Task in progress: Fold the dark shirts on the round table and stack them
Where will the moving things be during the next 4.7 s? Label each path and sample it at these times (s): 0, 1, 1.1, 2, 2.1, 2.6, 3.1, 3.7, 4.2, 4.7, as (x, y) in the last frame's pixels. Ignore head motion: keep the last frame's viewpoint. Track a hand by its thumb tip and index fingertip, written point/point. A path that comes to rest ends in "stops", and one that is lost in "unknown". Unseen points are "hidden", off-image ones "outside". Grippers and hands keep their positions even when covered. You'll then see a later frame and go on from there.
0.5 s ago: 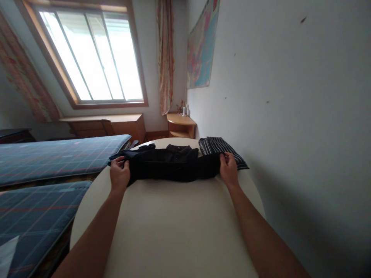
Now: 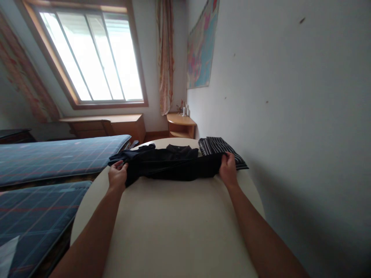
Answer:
black collared shirt: (173, 165) (173, 179) (173, 179) (173, 179) (173, 179) (169, 197) (169, 203) (171, 208) (171, 207) (171, 202)
left hand: (128, 163)/(123, 161) (128, 160)/(125, 158) (156, 171)/(155, 171) (176, 207)/(179, 207) (176, 207)/(180, 206) (185, 250)/(188, 248) (186, 205)/(191, 186) (196, 234)/(196, 212) (152, 161)/(154, 157) (140, 150)/(143, 150)
right hand: (224, 154)/(223, 153) (206, 167)/(210, 177) (200, 170)/(205, 179) (198, 170)/(199, 175) (198, 169)/(198, 172) (197, 171)/(195, 172) (195, 175)/(190, 168) (195, 177)/(192, 173) (201, 178)/(200, 176) (196, 173)/(188, 169)

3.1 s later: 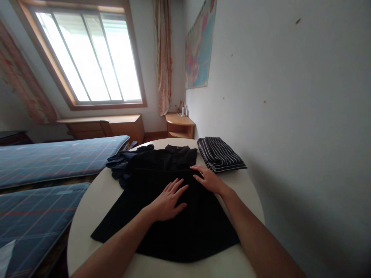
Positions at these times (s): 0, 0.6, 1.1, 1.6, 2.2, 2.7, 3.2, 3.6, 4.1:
black collared shirt: (168, 204) (170, 210) (170, 208) (170, 203) (169, 205) (171, 202) (171, 195) (171, 200) (170, 203)
left hand: (185, 205)/(189, 187) (195, 235)/(195, 213) (151, 162)/(153, 157) (139, 151)/(142, 151) (161, 166)/(160, 164) (171, 172)/(167, 164) (168, 166)/(167, 160) (168, 172)/(167, 168) (167, 182)/(164, 172)
right hand: (194, 176)/(189, 169) (193, 178)/(191, 174) (200, 178)/(199, 177) (195, 173)/(187, 170) (186, 178)/(183, 170) (177, 178)/(184, 168) (179, 164)/(183, 162) (191, 160)/(187, 164) (188, 172)/(187, 168)

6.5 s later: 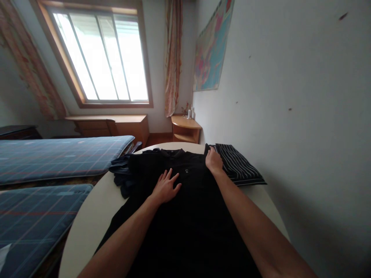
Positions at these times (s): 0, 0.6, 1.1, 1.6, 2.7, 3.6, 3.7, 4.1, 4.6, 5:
left hand: (180, 184)/(179, 174) (180, 185)/(178, 172) (182, 186)/(180, 174) (183, 184)/(180, 173) (183, 189)/(185, 175) (194, 196)/(193, 181) (193, 195)/(193, 181) (195, 195)/(195, 181) (197, 198)/(197, 183) (196, 193)/(196, 180)
right hand: (209, 150)/(209, 148) (187, 175)/(188, 167) (189, 173)/(189, 166) (191, 182)/(195, 172) (195, 190)/(196, 178) (212, 186)/(209, 180) (211, 188)/(209, 179) (211, 189)/(212, 181) (211, 180)/(210, 172) (211, 181)/(211, 172)

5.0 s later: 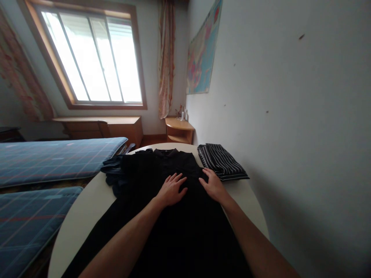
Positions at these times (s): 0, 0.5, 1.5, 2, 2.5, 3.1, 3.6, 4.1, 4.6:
black collared shirt: (168, 210) (162, 209) (160, 211) (161, 212) (159, 211) (157, 204) (158, 202) (159, 201) (159, 196)
left hand: (186, 189)/(187, 178) (178, 175)/(181, 169) (172, 178)/(175, 175) (169, 175)/(171, 173) (168, 179)/(173, 174) stops
right hand: (200, 177)/(200, 169) (183, 191)/(177, 174) (177, 224)/(170, 202) (177, 212)/(165, 203) (174, 212)/(168, 204) (186, 159)/(187, 158) (177, 153)/(179, 148) (169, 159)/(173, 156) (180, 152)/(178, 151)

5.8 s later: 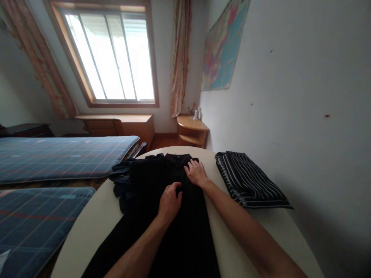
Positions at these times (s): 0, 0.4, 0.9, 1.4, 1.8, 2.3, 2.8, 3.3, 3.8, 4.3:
black collared shirt: (170, 215) (170, 221) (176, 217) (177, 220) (175, 233) (175, 240) (176, 240) (179, 243) (185, 248) (187, 245)
left hand: (179, 192)/(181, 184) (179, 195)/(186, 188) (191, 185)/(194, 178) (194, 201)/(199, 192) outside/(220, 269) outside outside outside outside outside
right hand: (185, 167)/(187, 163) (182, 204)/(184, 187) (194, 195)/(194, 181) (207, 196)/(198, 192) (207, 200)/(197, 196) (207, 206)/(201, 201) (205, 207)/(200, 201) (203, 205)/(199, 200) (203, 202)/(200, 191) (204, 195)/(204, 191)

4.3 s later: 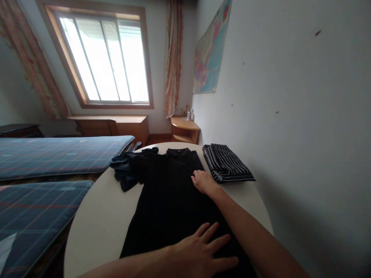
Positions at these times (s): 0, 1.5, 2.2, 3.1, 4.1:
black collared shirt: (177, 209) (178, 210) (180, 210) (177, 201) (178, 197)
left hand: outside/(240, 262) (135, 163)/(133, 161) (163, 154)/(161, 150) (158, 176)/(159, 171) (152, 176)/(156, 173)
right hand: (192, 177)/(192, 174) (193, 171)/(196, 165) (190, 171)/(191, 168) (163, 156)/(169, 153) (162, 158)/(165, 155)

